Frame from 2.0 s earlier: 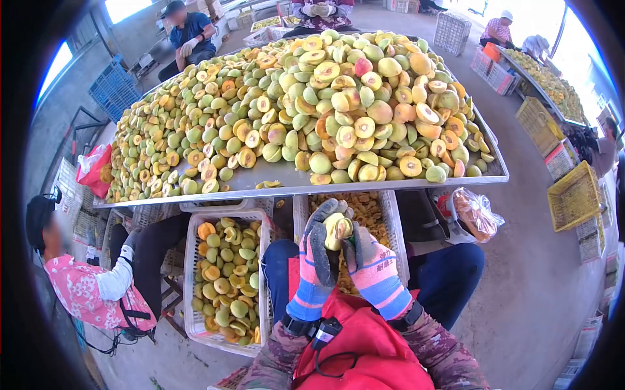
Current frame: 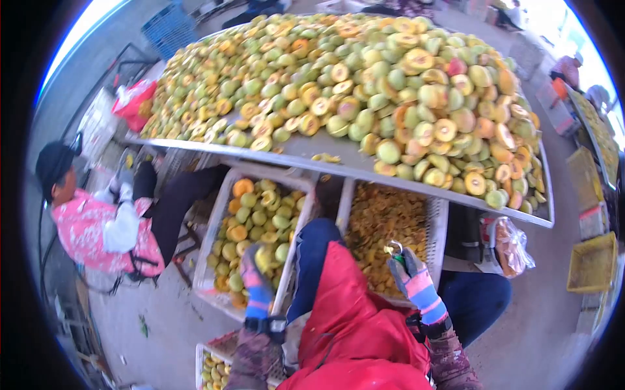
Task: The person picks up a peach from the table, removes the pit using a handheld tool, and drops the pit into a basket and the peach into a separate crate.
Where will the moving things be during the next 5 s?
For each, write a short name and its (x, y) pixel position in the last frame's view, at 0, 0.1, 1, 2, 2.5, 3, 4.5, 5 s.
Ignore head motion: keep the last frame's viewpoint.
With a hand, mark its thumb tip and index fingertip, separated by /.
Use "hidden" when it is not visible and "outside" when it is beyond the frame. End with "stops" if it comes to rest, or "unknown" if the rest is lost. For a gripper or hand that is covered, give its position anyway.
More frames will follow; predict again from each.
green-handled pitting tool: (395, 252) (422, 249) (404, 240) (392, 266) (399, 276) (412, 271) (420, 262) (404, 252)
yellow-green peach half: (389, 151) (389, 151) (385, 214) (410, 265) (410, 271) (380, 244) hidden hidden
yellow-green peach half: (369, 143) (369, 143) (369, 143) (369, 143) (369, 143) (369, 143) (364, 138) (404, 240)
left hand: (256, 256)/(255, 246) (258, 257)/(252, 248) (386, 239)/(386, 206) (407, 247)/(414, 254) (417, 247)/(418, 266) (368, 228)/(383, 224) (366, 144)/(354, 128) (393, 225)/(404, 206)
right hand: (390, 268)/(394, 261) (416, 263)/(417, 258) (399, 264)/(396, 252) (385, 286)/(386, 266) (394, 288)/(390, 277) (408, 280)/(415, 275) (419, 274)/(421, 266) (401, 260)/(406, 254)

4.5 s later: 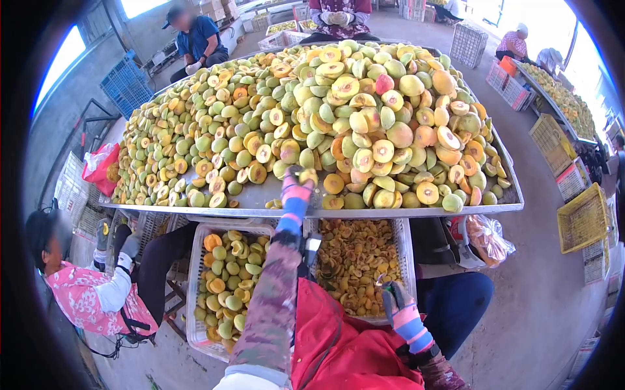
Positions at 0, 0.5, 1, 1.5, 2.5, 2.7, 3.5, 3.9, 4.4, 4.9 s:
green-handled pitting tool: (382, 284) (353, 283) (347, 299) (331, 290) (310, 279) (305, 281) (394, 270) (393, 279) (360, 279) (375, 281)
yellow-green peach half: (308, 177) (347, 283) (340, 310) (320, 301) (300, 289) (290, 288) hidden hidden hidden hidden
yellow peach half: (333, 202) (333, 202) (333, 202) (333, 202) (333, 202) (333, 202) (333, 202) (324, 193) (353, 271) (345, 271)
left hand: (310, 183)/(297, 169) (327, 265)/(339, 243) (312, 271)/(346, 290) (320, 270)/(343, 292) (289, 276)/(294, 270) (288, 289)/(277, 274) (233, 298)/(229, 290) (332, 194)/(316, 183) (326, 254)/(354, 251) (344, 271)/(368, 299)
right hand: (383, 295)/(385, 287) (351, 291)/(356, 284) (349, 311)/(351, 298) (355, 313)/(344, 316) (314, 293)/(316, 282) (307, 291)/(309, 280) (390, 279)/(395, 275) (391, 288)/(392, 284) (358, 290)/(364, 281) (358, 317)/(350, 317)

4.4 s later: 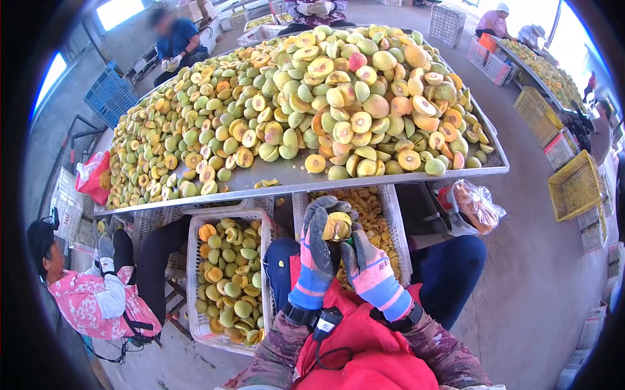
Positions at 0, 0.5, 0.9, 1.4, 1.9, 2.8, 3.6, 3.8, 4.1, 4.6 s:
green-handled pitting tool: (347, 237) (362, 240) (374, 242) (356, 222) (371, 239) (355, 239) (344, 269) (333, 278) (367, 255) (360, 238)
yellow peach half: (337, 226) (331, 230) (326, 233) (292, 261) hidden hidden hidden hidden hidden hidden
orange-yellow peach half: (314, 163) (314, 163) (314, 163) (314, 163) (312, 160) (346, 237) (335, 263) (336, 251) (318, 245) (263, 268)
left hand: (309, 210)/(337, 208) (325, 219)/(354, 252) (304, 220)/(327, 212) (285, 264)/(280, 247) (309, 167)/(295, 154) (326, 229)/(346, 211) (334, 226)/(344, 249) (324, 209)/(333, 234) (305, 234)/(317, 229) (265, 271)/(251, 262)
right hand: (345, 248)/(351, 238) (348, 275)/(341, 277) (370, 258)/(374, 249) (356, 238)/(363, 232) (373, 244)/(374, 240) (352, 250)/(354, 243) (356, 288)/(341, 293) (346, 293)/(332, 279) (363, 268)/(368, 259) (358, 246)/(364, 239)

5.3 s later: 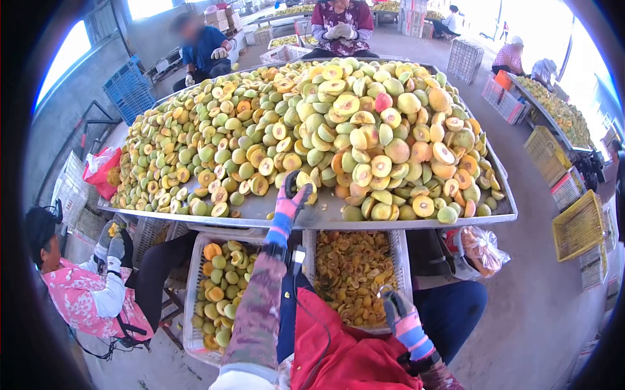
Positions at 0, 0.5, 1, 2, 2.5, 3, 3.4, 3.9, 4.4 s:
green-handled pitting tool: (386, 292) (354, 286) (355, 302) (360, 316) (351, 290) (383, 287) (380, 282) (386, 280) (364, 278)
yellow-green peach half: (306, 185) (341, 281) (348, 305) (346, 286) (341, 300) hidden hidden hidden hidden
pale yellow peach half: hidden (299, 207) (299, 207) (299, 207) (299, 207) (299, 207) (299, 207) (299, 213) (352, 268)
left hand: (305, 189)/(301, 174) (335, 284)/(341, 261) (316, 295)/(345, 296) (331, 268)/(347, 270) (332, 293)/(332, 279) (237, 340)/(231, 334) (248, 258)/(241, 248) (302, 211)/(296, 199) (354, 265)/(345, 252)
right hand: (384, 303)/(387, 295) (354, 294)/(358, 289) (353, 317)/(348, 309) (367, 329)/(366, 330) (355, 304)/(360, 294) (377, 293)/(384, 288) (379, 293)/(379, 291) (383, 297)/(386, 288) (361, 290)/(369, 279)

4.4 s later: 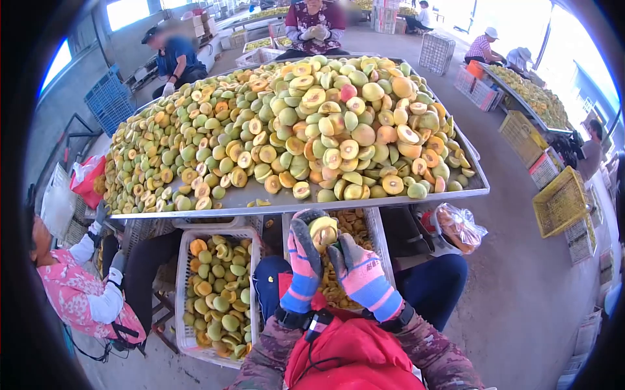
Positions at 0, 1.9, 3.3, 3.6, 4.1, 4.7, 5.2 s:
green-handled pitting tool: (335, 241) (356, 292) (365, 270) (352, 271) (352, 243) (324, 261) (324, 279)
pale yellow peach half: (323, 232) (301, 236) hidden hidden hidden hidden hidden
orange peach half: (272, 183) (272, 183) (272, 183) (272, 183) (278, 202) (311, 251) (329, 263)
left hand: (324, 227)/(316, 217) (279, 225)/(297, 220) (243, 326)/(240, 321) (263, 204)/(254, 196) (282, 199)/(272, 185) (300, 238)/(311, 236) (304, 234)/(323, 245)
right hand: (333, 253)/(340, 242) (351, 297)/(352, 289) (361, 277)/(363, 268) (352, 274)/(354, 272) (353, 260)/(355, 249) (322, 266)/(325, 263) (335, 287)/(331, 299)

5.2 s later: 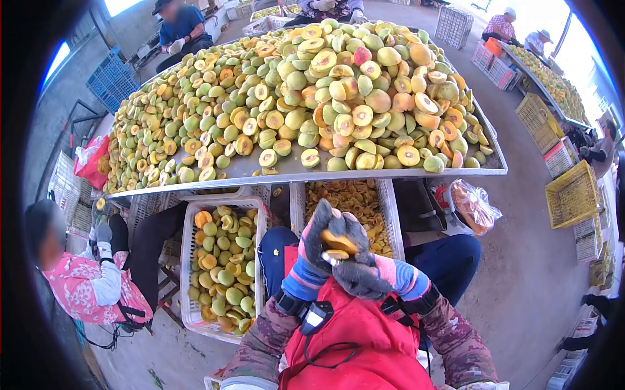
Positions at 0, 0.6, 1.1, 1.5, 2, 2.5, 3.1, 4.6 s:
green-handled pitting tool: (331, 259) (337, 227) (306, 238) (388, 235) (370, 258) (360, 225) hidden (335, 267)
orange peach half: (338, 241) (317, 230) (295, 245) hidden hidden hidden hidden hidden
yellow peach half: (268, 158) (268, 158) (268, 158) (268, 158) (267, 158) (294, 183) (350, 229) (332, 240)
left hand: (311, 208)/(331, 221) (316, 231)/(311, 212) (282, 246)/(288, 231) (192, 312)/(189, 309) (258, 165)/(245, 157) (281, 169)/(288, 163) (346, 227)/(354, 214) (310, 207)/(321, 225)
right hand: (343, 268)/(338, 282) (339, 241)/(345, 232) (309, 250)/(310, 240) (386, 245)/(380, 236) (373, 264)/(373, 261) (361, 243)/(358, 240) (349, 264)/(351, 236) (349, 276)/(341, 271)

